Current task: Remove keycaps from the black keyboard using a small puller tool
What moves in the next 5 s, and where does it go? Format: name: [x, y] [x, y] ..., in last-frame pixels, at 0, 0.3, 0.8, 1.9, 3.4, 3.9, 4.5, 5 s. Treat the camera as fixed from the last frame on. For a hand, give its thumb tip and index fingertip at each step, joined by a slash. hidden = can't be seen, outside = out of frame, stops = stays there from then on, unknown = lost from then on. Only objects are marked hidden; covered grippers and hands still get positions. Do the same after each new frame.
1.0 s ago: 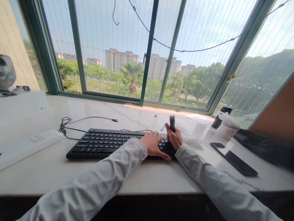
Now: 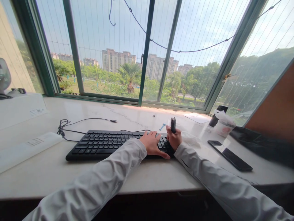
black keycap puller tool: [173, 126] [172, 127] [175, 127] [181, 120] [171, 127] [170, 127] [172, 127] [169, 128]
black keycap: hidden hidden hidden [168, 141] [163, 133] [163, 132] [164, 131] [163, 133]
right hand: [166, 126]/[169, 135] [166, 126]/[169, 135] [168, 126]/[170, 135] [174, 118]/[178, 127] [165, 134]/[164, 136] stops

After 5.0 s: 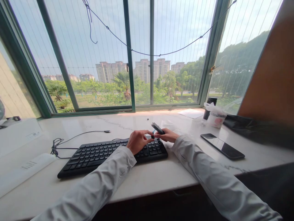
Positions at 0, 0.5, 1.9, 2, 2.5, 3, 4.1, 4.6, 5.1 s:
black keycap puller tool: [159, 130] [162, 126] [163, 125] [163, 125] [164, 125] [164, 125] [165, 122] [169, 120] [165, 121]
black keycap: [153, 136] [146, 127] [148, 119] [148, 119] [148, 120] hidden hidden [148, 121] [148, 121]
left hand: [155, 140]/[154, 136] [148, 131]/[146, 127] [149, 123]/[148, 119] [149, 123]/[148, 119] [149, 123]/[148, 119] [149, 123]/[148, 119] [155, 127]/[151, 124] [156, 162]/[155, 137] [156, 162]/[155, 137]
right hand: [154, 135]/[154, 139] [164, 129]/[164, 130] [166, 128]/[167, 130] [166, 128]/[167, 130] [166, 128]/[167, 130] [166, 128]/[167, 130] [165, 123]/[166, 125] [164, 120]/[165, 126] [161, 120]/[162, 128]

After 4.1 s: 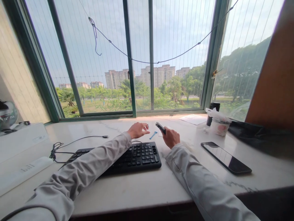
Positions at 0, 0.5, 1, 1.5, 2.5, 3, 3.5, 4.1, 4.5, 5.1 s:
black keycap puller tool: [162, 129] [166, 127] [160, 128] [155, 130] [151, 133] [150, 132] [149, 133] [152, 134] [153, 135] [157, 133]
left hand: [151, 133]/[148, 130] [148, 172]/[151, 145] [148, 172]/[150, 144] [146, 167]/[146, 142] [146, 166]/[147, 143] [146, 167]/[147, 143] [146, 167]/[147, 143] [155, 160]/[154, 150] stops
right hand: [162, 130]/[164, 132] [160, 126]/[162, 133] [155, 126]/[157, 135] [149, 130]/[153, 137] [145, 134]/[150, 139] [145, 134]/[148, 140] [142, 135]/[150, 142] [146, 135]/[151, 143] [147, 136]/[151, 144] [150, 133]/[154, 142]

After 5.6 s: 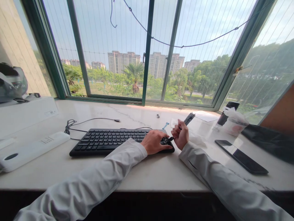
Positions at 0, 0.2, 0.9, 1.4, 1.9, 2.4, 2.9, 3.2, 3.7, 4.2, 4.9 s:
black keycap puller tool: [186, 123] [185, 123] [187, 118] [173, 123] [172, 126] [171, 126] [171, 126] [173, 127] [172, 125] [170, 127] [168, 129]
black keycap: [169, 141] [169, 141] [166, 134] [162, 130] [162, 129] [161, 129] [161, 129] [162, 128] [162, 128] [161, 131] [161, 133]
left hand: [173, 148]/[171, 139] [173, 147]/[170, 139] [165, 136]/[166, 133] [162, 132]/[161, 129] [162, 131]/[160, 128] [160, 130]/[157, 130] [159, 130]/[157, 130] [160, 130]/[158, 128] [162, 134]/[163, 125] [163, 136]/[164, 128] [163, 137]/[163, 131]
right hand: [178, 119]/[182, 129] [178, 119]/[182, 128] [180, 115]/[183, 125] [166, 129]/[163, 128] [164, 131]/[164, 130] [163, 131]/[163, 130] [162, 132]/[162, 129] [163, 130]/[164, 129] [164, 130]/[164, 130] unknown

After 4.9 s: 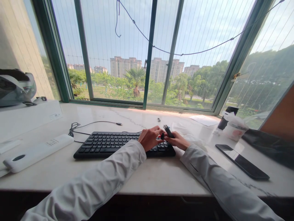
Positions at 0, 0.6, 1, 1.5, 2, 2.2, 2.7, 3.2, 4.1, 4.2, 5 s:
black keycap puller tool: [169, 133] [170, 131] [169, 128] [174, 124] stops
black keycap: [162, 136] [163, 133] [161, 133] [157, 125] [160, 121] [160, 121] [159, 121] [160, 120] [159, 120] [159, 120] [160, 123]
left hand: [164, 141]/[164, 135] [164, 138]/[163, 130] [160, 138]/[161, 131] [158, 128]/[157, 124] [161, 125]/[159, 122] stops
right hand: [164, 138]/[161, 140] [164, 134]/[164, 137] [166, 131]/[167, 135] [175, 127]/[174, 127] [177, 127]/[176, 127] stops

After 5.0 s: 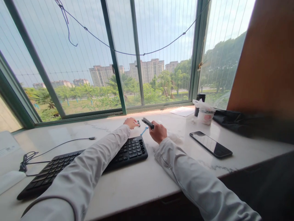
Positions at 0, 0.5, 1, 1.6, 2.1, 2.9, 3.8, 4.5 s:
black keycap puller tool: [149, 124] [152, 124] [148, 123] [142, 123] [142, 124] [141, 124] [138, 124] [138, 125]
left hand: [140, 126]/[137, 123] [131, 132]/[129, 132] [132, 138]/[132, 140] [132, 139]/[133, 142] [133, 141]/[133, 142] [133, 141]/[134, 141] [134, 142]/[135, 141] [137, 141]/[135, 140]

